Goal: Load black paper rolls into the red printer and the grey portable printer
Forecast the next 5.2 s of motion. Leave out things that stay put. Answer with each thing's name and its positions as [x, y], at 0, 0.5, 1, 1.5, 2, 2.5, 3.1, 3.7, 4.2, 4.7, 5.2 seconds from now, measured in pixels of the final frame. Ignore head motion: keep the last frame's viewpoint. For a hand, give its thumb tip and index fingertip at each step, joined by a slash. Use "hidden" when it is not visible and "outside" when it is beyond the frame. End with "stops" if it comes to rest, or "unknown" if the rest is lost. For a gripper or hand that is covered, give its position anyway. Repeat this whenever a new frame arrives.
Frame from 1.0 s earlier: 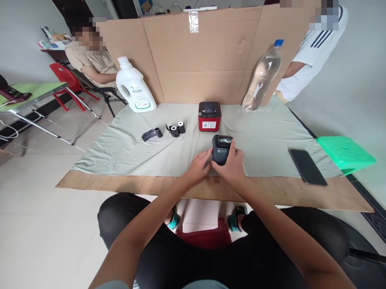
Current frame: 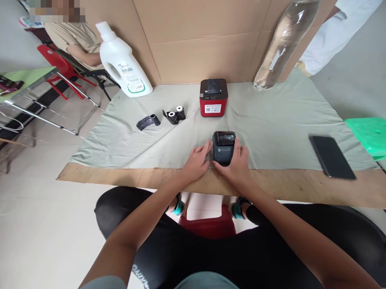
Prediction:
black paper roll with white core: hidden hidden hidden hidden [227, 139] [228, 140] [220, 149] [204, 162] [201, 158] [203, 158] [203, 168]
left hand: [207, 162]/[213, 139] [208, 161]/[213, 141] [209, 162]/[216, 141] [208, 162]/[215, 140] [216, 142]/[216, 123] [222, 142]/[222, 140] [215, 153]/[215, 145] [207, 166]/[207, 156] [205, 162]/[205, 151] [205, 163]/[205, 152] [207, 176]/[211, 159]
right hand: [215, 161]/[236, 137] [216, 161]/[238, 137] [227, 157]/[238, 135] [238, 159]/[237, 143] [234, 159]/[235, 142] [235, 158]/[236, 142] [241, 158]/[236, 146] [209, 163]/[206, 156] [208, 161]/[204, 156] [212, 160]/[207, 154] [209, 164]/[206, 157]

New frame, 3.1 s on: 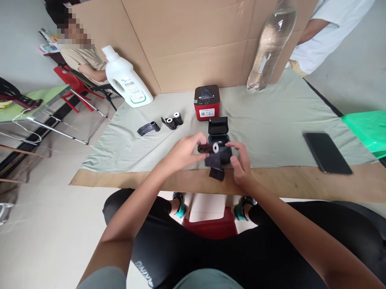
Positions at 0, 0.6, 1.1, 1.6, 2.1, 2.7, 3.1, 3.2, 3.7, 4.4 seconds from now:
black paper roll with white core: [208, 149] [193, 161] [192, 158] [194, 157] [195, 167] [196, 172] [192, 162] stops
left hand: [208, 154]/[207, 146] [200, 165]/[200, 156] [198, 162]/[198, 152] [199, 163]/[200, 153] [202, 175]/[206, 160] [197, 173]/[199, 167] [199, 170]/[200, 155] [197, 166]/[200, 155] [198, 164]/[198, 155] [194, 162]/[198, 145]
right hand: [231, 156]/[227, 146] [201, 163]/[199, 157] [201, 161]/[198, 157] [205, 159]/[200, 154] [202, 164]/[200, 158] [201, 169]/[197, 161] [199, 165]/[197, 154] [198, 164]/[196, 154] stops

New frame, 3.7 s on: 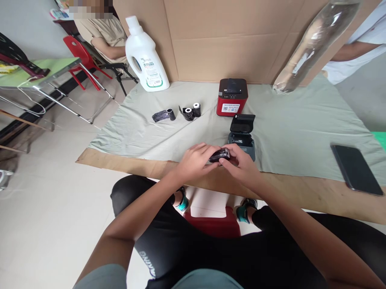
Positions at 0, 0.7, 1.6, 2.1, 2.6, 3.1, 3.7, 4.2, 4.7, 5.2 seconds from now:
black paper roll with white core: [220, 155] [218, 156] [217, 157] [220, 155] [217, 154] [210, 140] [203, 100] stops
black paper roll with white core: [197, 110] [197, 110] [197, 110] [197, 110] [197, 110] [197, 110] [197, 110] [197, 110] [209, 94] [256, 137]
left hand: [219, 161]/[220, 151] [215, 159]/[221, 141] [215, 159]/[225, 151] [215, 160]/[222, 150] [217, 158]/[218, 153] [209, 148]/[210, 140] [204, 149]/[206, 148] [209, 149]/[209, 154] [208, 150]/[209, 155] [221, 162]/[227, 157]
right hand: [221, 159]/[220, 153] [221, 159]/[217, 152] [217, 161]/[217, 159] [219, 157]/[219, 156] [219, 159]/[217, 153] [213, 143]/[212, 141] [199, 96]/[203, 95] [195, 98]/[198, 97] [211, 101]/[212, 91] [259, 140]/[259, 136]

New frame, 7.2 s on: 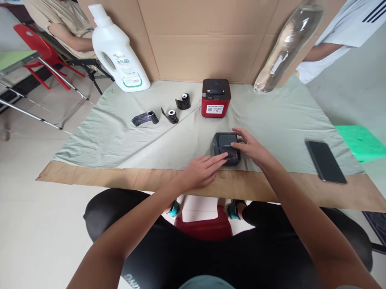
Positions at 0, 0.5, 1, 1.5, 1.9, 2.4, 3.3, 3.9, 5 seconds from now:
red printer with black lid: [216, 98] [216, 98] [216, 98] [216, 98] [216, 98] [220, 105] [217, 134] [218, 135] [218, 131]
grey portable printer: [227, 149] [227, 148] [231, 142] [253, 100] [250, 101] stops
left hand: [215, 170]/[228, 160] [207, 164]/[214, 160] [218, 168]/[217, 151] [219, 172]/[219, 154] [211, 139]/[208, 126] [212, 130]/[208, 107] [194, 150]/[202, 137] [200, 141]/[203, 127] [222, 123]/[219, 122]
right hand: [230, 143]/[230, 130] [237, 150]/[235, 136] [223, 154]/[243, 129] [242, 111]/[259, 94] [233, 109]/[249, 90] [218, 125]/[230, 102] [219, 154]/[230, 132] stops

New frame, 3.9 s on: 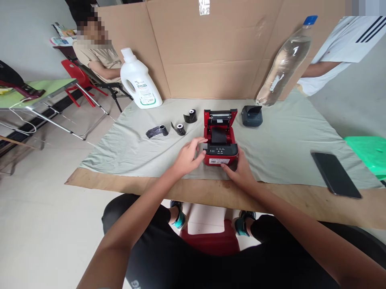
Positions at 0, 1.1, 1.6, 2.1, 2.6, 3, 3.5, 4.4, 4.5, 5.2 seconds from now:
black paper roll with white core: [219, 136] [222, 138] [218, 137] [183, 139] [219, 176] [220, 176] [221, 176] [222, 176] [221, 180] [218, 182]
left hand: [204, 151]/[207, 139] [223, 136]/[221, 135] [217, 140]/[214, 141] [192, 145]/[189, 142] [223, 184]/[224, 170] [220, 181]/[221, 171] [218, 182]/[222, 171] [217, 190]/[222, 174] stops
right hand: [222, 163]/[232, 143] [223, 163]/[232, 143] [223, 162]/[231, 143] [231, 160]/[236, 145] [223, 179]/[223, 171] [222, 180]/[221, 174] [223, 179]/[221, 169] [221, 181]/[224, 166] [220, 182]/[221, 166] [223, 178]/[220, 170]

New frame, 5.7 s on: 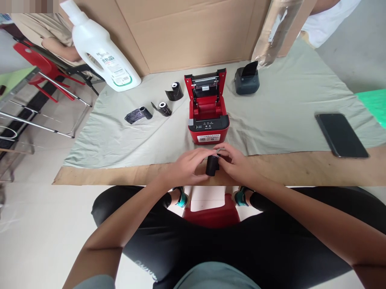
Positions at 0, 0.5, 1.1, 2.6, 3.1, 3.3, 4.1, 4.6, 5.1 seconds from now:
black paper roll with white core: [212, 165] [213, 165] [212, 164] [155, 78] [163, 96] [162, 97] [160, 98] stops
thin black paper roll with loose tail: [144, 112] [144, 112] [144, 112] [144, 112] [144, 112] [144, 112] [139, 107] [217, 131] [228, 141]
left hand: [208, 174]/[218, 155] [211, 176]/[219, 153] [207, 170]/[216, 160] [217, 199]/[223, 197] [225, 197]/[226, 196] [226, 200]/[227, 197] [218, 193]/[221, 196] [217, 191]/[212, 192] [213, 167]/[214, 170]
right hand: [215, 158]/[213, 152] [215, 159]/[212, 154] [215, 158]/[214, 153] [160, 83]/[153, 69] [158, 97]/[163, 95] [157, 100]/[163, 96] [141, 109]/[137, 105] [210, 123]/[208, 118] [226, 143]/[226, 135]

